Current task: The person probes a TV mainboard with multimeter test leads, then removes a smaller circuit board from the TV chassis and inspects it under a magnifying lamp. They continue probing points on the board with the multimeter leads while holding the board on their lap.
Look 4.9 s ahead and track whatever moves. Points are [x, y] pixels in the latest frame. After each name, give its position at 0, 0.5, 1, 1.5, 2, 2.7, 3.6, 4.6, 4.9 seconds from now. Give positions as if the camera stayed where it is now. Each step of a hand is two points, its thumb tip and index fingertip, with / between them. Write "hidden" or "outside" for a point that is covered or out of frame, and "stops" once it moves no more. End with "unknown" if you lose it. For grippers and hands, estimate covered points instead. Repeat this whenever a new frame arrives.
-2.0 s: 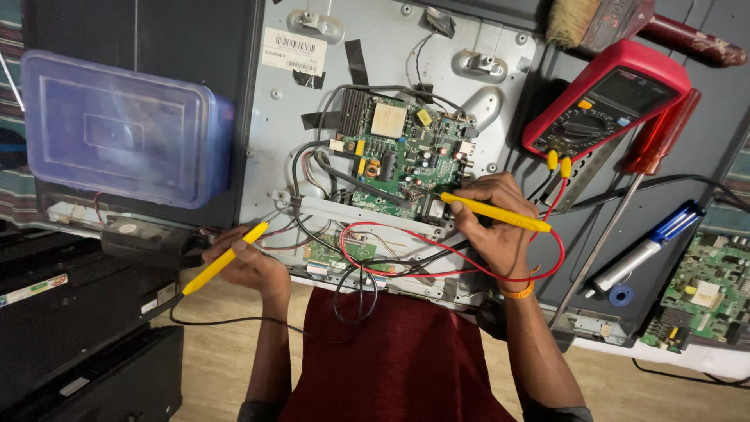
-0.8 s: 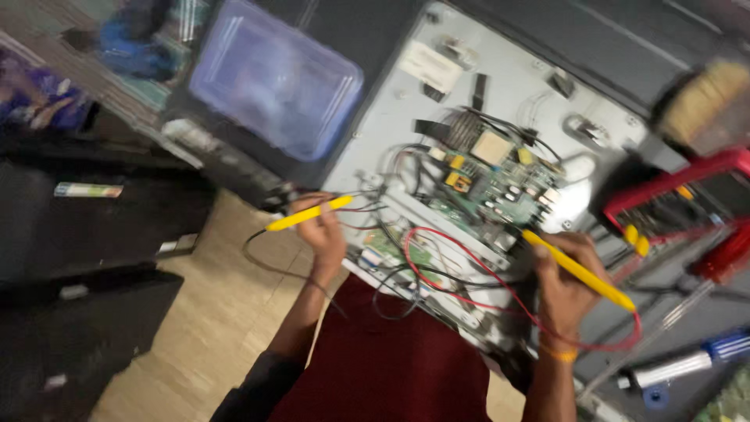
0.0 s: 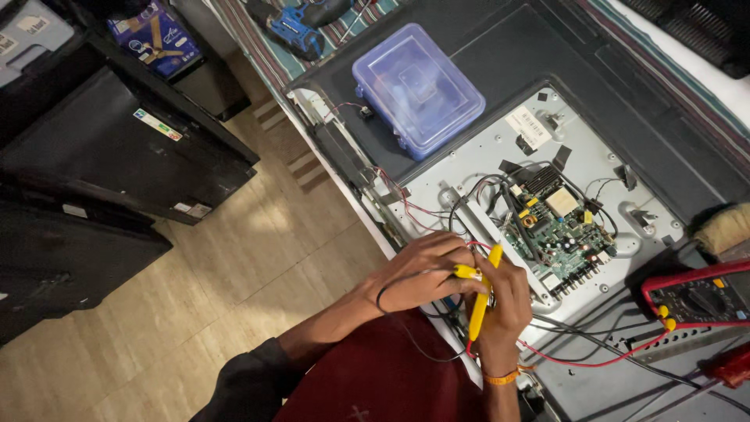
yellow test probe with black lead: [468, 273] [565, 333] [577, 360] [570, 341] [581, 338] stops
yellow test probe with red lead: [484, 293] [549, 351] [557, 376] [582, 379] [589, 380] stops
small wired button board: [364, 113] [364, 113] [364, 113] [364, 113] [364, 113] [394, 121] [333, 136] stops
left hand: [472, 294]/[463, 272] [330, 126]/[331, 122] [333, 164]/[326, 148] [330, 142]/[330, 124] [356, 168]/[357, 151] [415, 147]/[415, 140] [373, 167]/[378, 165] [367, 175]/[373, 157] [372, 185]/[375, 162]
right hand: [471, 281]/[482, 255] [535, 312]/[549, 310] [577, 338]/[603, 340] [582, 358]/[627, 367] outside [418, 271]/[427, 260] [380, 216]/[388, 197] [380, 172]/[385, 162] [378, 174]/[383, 162]

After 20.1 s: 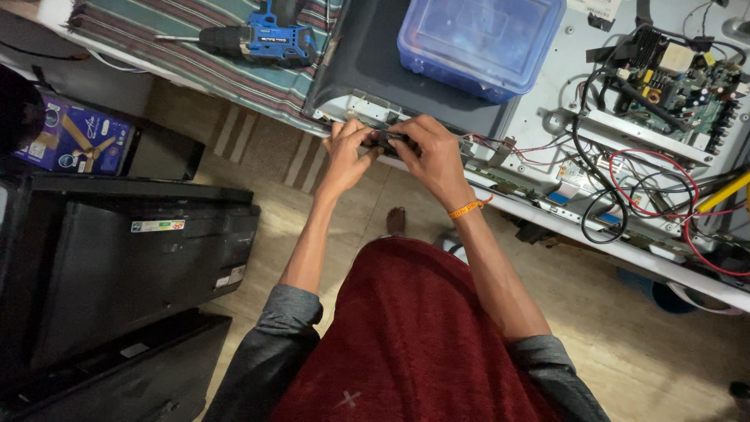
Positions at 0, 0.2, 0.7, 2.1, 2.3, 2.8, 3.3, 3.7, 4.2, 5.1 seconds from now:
small wired button board: [380, 137] [380, 137] [380, 138] [368, 137] [372, 141] [377, 120] [412, 133] hidden hidden hidden
left hand: [383, 150]/[380, 134] [384, 149]/[381, 135] [384, 149]/[381, 133] [369, 151]/[361, 123] [372, 151]/[372, 127] [371, 122]/[369, 112] [423, 135]/[417, 124] [615, 275]/[617, 265] [665, 307]/[663, 302] [731, 252]/[724, 227]
right hand: [394, 143]/[393, 128] [394, 143]/[394, 127] [395, 142]/[394, 128] [385, 151]/[385, 130] [383, 158]/[385, 133] [450, 193]/[460, 174] [686, 252]/[707, 246] outside outside outside

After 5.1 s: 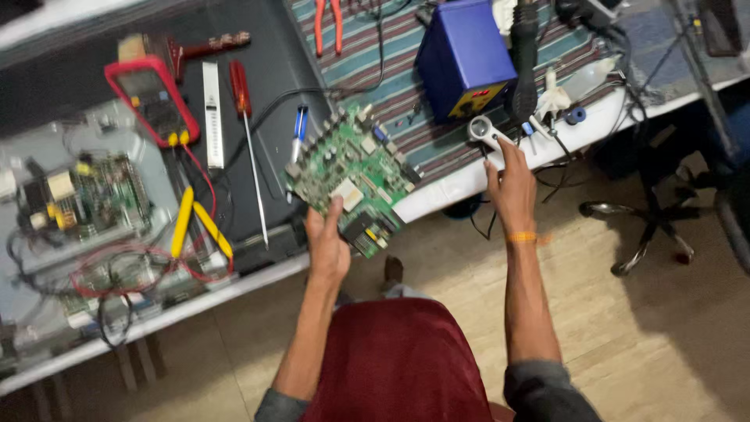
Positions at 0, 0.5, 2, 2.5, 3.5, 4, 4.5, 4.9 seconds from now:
loose green circuit board: [354, 179] [319, 193] [323, 211] [321, 232] [345, 226] [342, 220] [343, 227] [346, 211]
white handheld magnifier with light: [487, 140] [477, 134] [408, 212] [391, 268] [557, 268] [575, 254] [573, 255] [565, 239]
left hand: [339, 200]/[333, 183] [301, 208]/[301, 192] [302, 227]/[307, 212] [302, 270]/[302, 241] [332, 319]/[338, 299] [327, 314]/[340, 294] [330, 313]/[337, 292] [330, 300]/[338, 287]
right hand: [489, 164]/[501, 141] [472, 150]/[487, 133] [407, 219]/[438, 206] [404, 263]/[445, 260] [543, 246]/[538, 217] [589, 239]/[598, 225] [569, 234]/[594, 230] [584, 217]/[608, 212]

